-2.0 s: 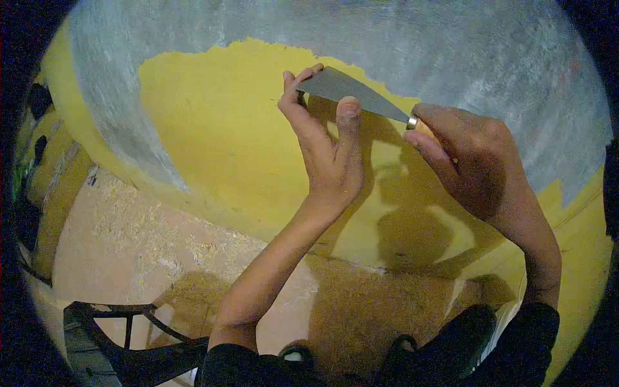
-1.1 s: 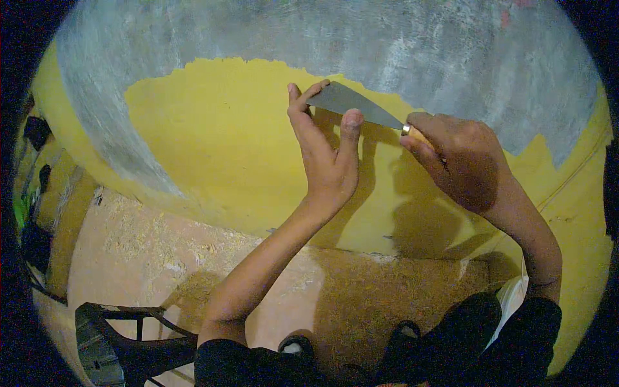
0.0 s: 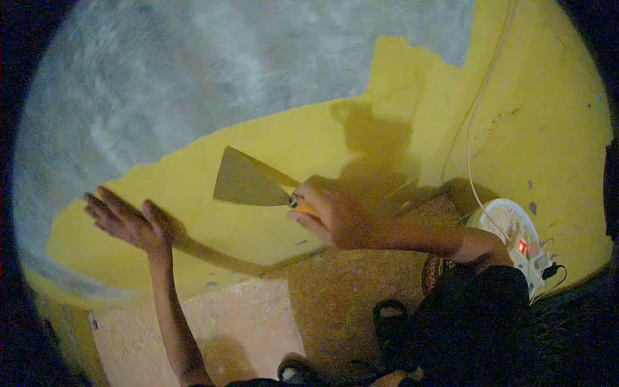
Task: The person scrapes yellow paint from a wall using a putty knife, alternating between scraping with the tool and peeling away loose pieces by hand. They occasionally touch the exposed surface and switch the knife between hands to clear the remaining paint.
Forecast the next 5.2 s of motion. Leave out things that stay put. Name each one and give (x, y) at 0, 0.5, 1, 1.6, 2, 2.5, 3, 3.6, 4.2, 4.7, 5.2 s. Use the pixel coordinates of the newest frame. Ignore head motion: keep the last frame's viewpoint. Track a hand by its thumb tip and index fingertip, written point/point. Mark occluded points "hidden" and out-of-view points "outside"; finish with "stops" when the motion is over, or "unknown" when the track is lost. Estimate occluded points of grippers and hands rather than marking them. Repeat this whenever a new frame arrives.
putty knife with wooden handle: (263, 187) (324, 141) (336, 153) (322, 98) (347, 144) (332, 151) (341, 127) (350, 124) (348, 130) (352, 130) (365, 125)
right hand: (295, 218)/(300, 198) (312, 186)/(325, 179) (312, 194)/(318, 185) (338, 177)/(333, 127) (331, 213)/(343, 165) (293, 206)/(335, 166) (297, 187)/(345, 137) (317, 186)/(355, 140) (323, 189)/(356, 143) (330, 192)/(361, 144) (342, 191)/(365, 146)

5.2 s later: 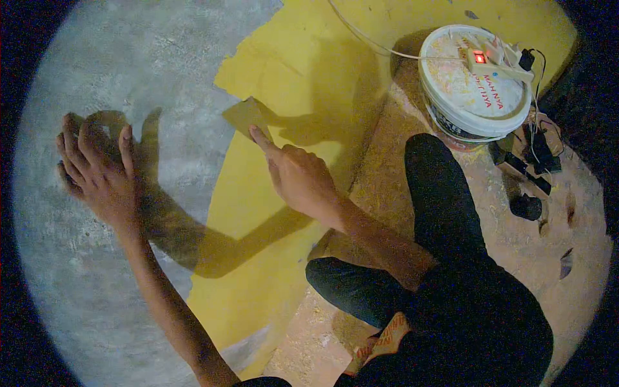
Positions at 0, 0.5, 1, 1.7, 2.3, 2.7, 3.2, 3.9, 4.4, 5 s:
putty knife with wooden handle: (251, 126) (253, 124) (253, 133) (254, 121) (253, 109) (274, 132) (262, 130) (263, 128) (278, 143) (297, 144)
left hand: (120, 123)/(84, 116) (124, 126)/(87, 119) (124, 126)/(84, 121) (124, 118)/(84, 114) (132, 121)/(92, 114) (131, 121)/(89, 119) (132, 120)/(89, 122) (133, 120)/(89, 121) (133, 120)/(91, 119) (128, 124)/(91, 116)
right hand: (276, 166)/(264, 133) (277, 167)/(265, 133) (279, 163)/(266, 130) (279, 157)/(263, 124) (278, 149)/(265, 115) (300, 158)/(272, 146) (275, 147)/(262, 142) (283, 170)/(274, 130) (296, 179)/(287, 151) (311, 183)/(304, 153)

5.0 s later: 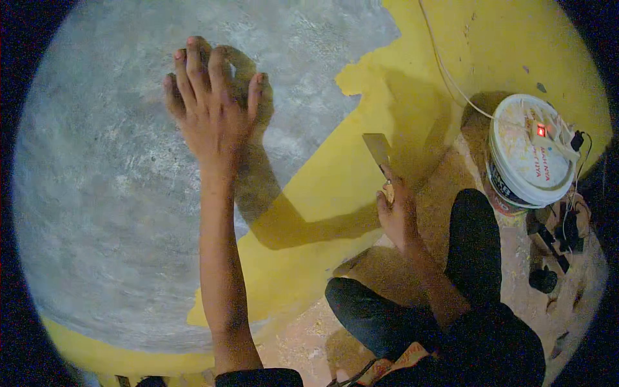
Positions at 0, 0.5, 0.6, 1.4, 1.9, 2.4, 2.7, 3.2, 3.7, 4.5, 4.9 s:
putty knife with wooden handle: (381, 158) (384, 157) (385, 150) (368, 150) (375, 142) (347, 139) (348, 232) (322, 303) (320, 320) (346, 317) (370, 308)
left hand: (256, 73)/(222, 46) (256, 72)/(219, 34) (255, 73)/(217, 35) (246, 78)/(210, 42) (251, 73)/(214, 36) (241, 82)/(215, 55) (266, 247)/(200, 228) (262, 323)/(208, 306) (267, 343)/(211, 331) (274, 361)/(253, 364) (272, 348)/(273, 346)
right hand: (382, 196)/(385, 168) (387, 194)/(389, 168) (381, 191)/(383, 164) (379, 186)/(379, 168) (387, 177)/(386, 158) (381, 183)/(373, 156) (387, 288)/(379, 254) (375, 324)/(360, 307) (374, 341)/(361, 321) (384, 346)/(380, 323) (397, 338)/(393, 320)

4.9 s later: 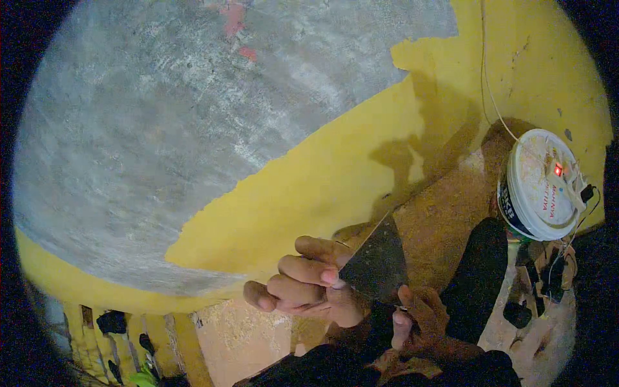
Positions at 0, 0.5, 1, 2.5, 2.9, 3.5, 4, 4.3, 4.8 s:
putty knife with wooden handle: (382, 271) (394, 267) (407, 264) (380, 221) (360, 216) (429, 169) (397, 100) (404, 83) (396, 109)
left hand: (266, 295)/(269, 293) (311, 289)/(292, 290) (368, 257)/(299, 270) (304, 214)/(291, 211) (344, 212)/(336, 204) (400, 178)/(397, 175) (397, 191)/(392, 188) (391, 202)/(387, 198) (395, 208)/(390, 197)
right hand: (396, 313)/(399, 292) (409, 314)/(411, 298) (414, 307)/(416, 292) (395, 242)/(391, 229) (369, 240)/(369, 224) (429, 195)/(432, 183) (396, 142)/(406, 110) (403, 120)/(410, 91) (400, 148)/(403, 121)

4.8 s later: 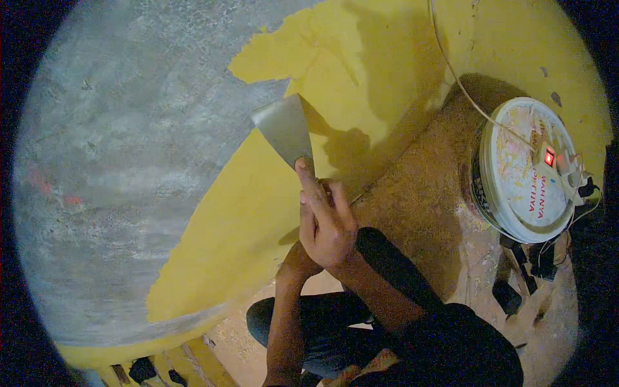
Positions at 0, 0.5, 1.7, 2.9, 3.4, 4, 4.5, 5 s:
putty knife with wooden handle: (293, 143) (275, 169) (236, 251) (216, 237) stops
left hand: (331, 257)/(326, 238) (318, 260)/(316, 248) (220, 263)/(209, 235) (208, 247)/(214, 223) (205, 247)/(207, 226) (206, 243)/(207, 226) (210, 240)/(210, 225) (209, 237)/(214, 226)
right hand: (312, 200)/(306, 166) (300, 218)/(291, 188) (291, 236)/(251, 240) (259, 219)/(215, 230) (253, 221)/(211, 235) (255, 220)/(212, 233) (252, 222)/(214, 232) (257, 221)/(220, 228)

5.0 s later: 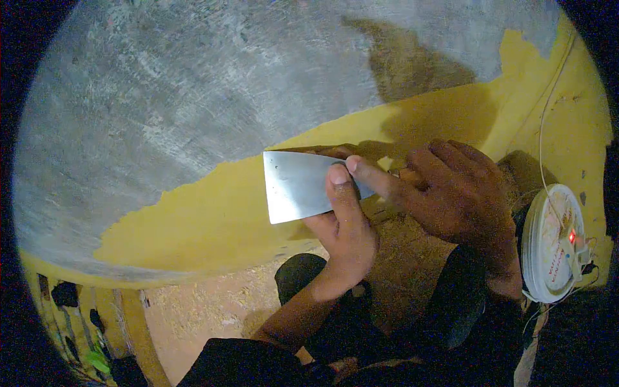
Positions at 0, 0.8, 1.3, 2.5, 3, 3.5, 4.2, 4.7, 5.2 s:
putty knife with wooden handle: (329, 182) (382, 164) (451, 150) (505, 146) (513, 129) (514, 122) (502, 106) hidden (533, 103)
left hand: (339, 171)/(333, 161) (392, 161)/(391, 160) (376, 149)/(386, 159) (478, 246)/(466, 235) (481, 269)/(471, 250) (454, 301)/(458, 284) (429, 273)/(428, 237) (460, 270)/(458, 241) (524, 223)/(534, 216)
right hand: (410, 182)/(362, 167) (450, 180)/(418, 159) (494, 173)/(481, 153) (530, 192)/(527, 154) (541, 167)/(530, 133) (548, 137)/(533, 110) (525, 110)/(525, 95) (582, 94)/(580, 87) (544, 119)/(544, 109)

